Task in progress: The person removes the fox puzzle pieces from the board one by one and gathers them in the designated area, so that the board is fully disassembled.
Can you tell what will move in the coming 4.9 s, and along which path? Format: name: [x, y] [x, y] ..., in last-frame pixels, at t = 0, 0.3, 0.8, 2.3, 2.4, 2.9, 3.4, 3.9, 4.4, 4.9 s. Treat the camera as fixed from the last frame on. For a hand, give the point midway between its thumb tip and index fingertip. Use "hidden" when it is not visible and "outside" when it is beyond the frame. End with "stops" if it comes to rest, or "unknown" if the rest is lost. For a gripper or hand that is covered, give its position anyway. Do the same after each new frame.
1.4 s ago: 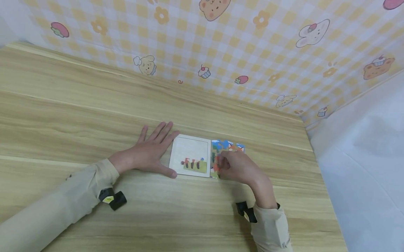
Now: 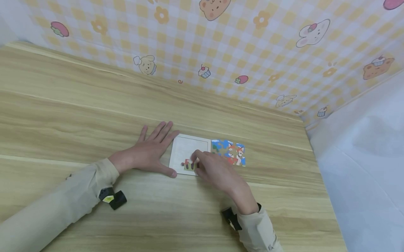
puzzle piece with fox legs: [190, 165] [191, 165] [191, 165] [190, 166] [190, 165] [190, 166] [195, 165] [209, 163] [225, 164] [233, 164]
right hand: [192, 166] [191, 166] [191, 166] [194, 166] [194, 167] [195, 166] [200, 166] [215, 164] [232, 166] [240, 165]

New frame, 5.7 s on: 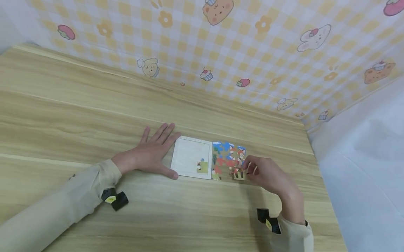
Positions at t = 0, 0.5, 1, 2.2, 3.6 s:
puzzle piece with fox legs: [239, 174] [233, 176] [231, 176] stops
right hand: [245, 175] [238, 177] stops

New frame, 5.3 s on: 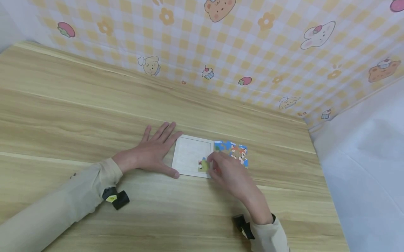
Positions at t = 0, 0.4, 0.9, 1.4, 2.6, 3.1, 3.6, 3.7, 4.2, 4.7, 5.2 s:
green corner puzzle piece: [205, 166] [205, 166] [205, 166] [205, 166] [204, 166] [205, 166] [206, 167] [208, 167] [214, 167] [230, 167] [237, 169]
right hand: [207, 168] [203, 166] [201, 167] [202, 167] [202, 167] [204, 167] [207, 168] [207, 168] [215, 167] [230, 169] [238, 171]

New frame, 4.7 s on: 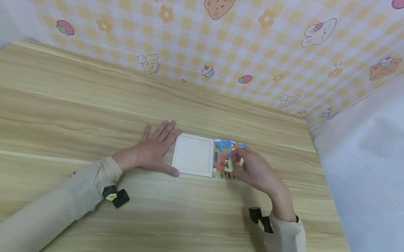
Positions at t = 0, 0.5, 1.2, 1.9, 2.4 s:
green corner puzzle piece: [230, 165] [237, 168] [244, 174] [247, 178] hidden
right hand: [230, 167] [238, 170] [246, 175] [247, 180] unknown

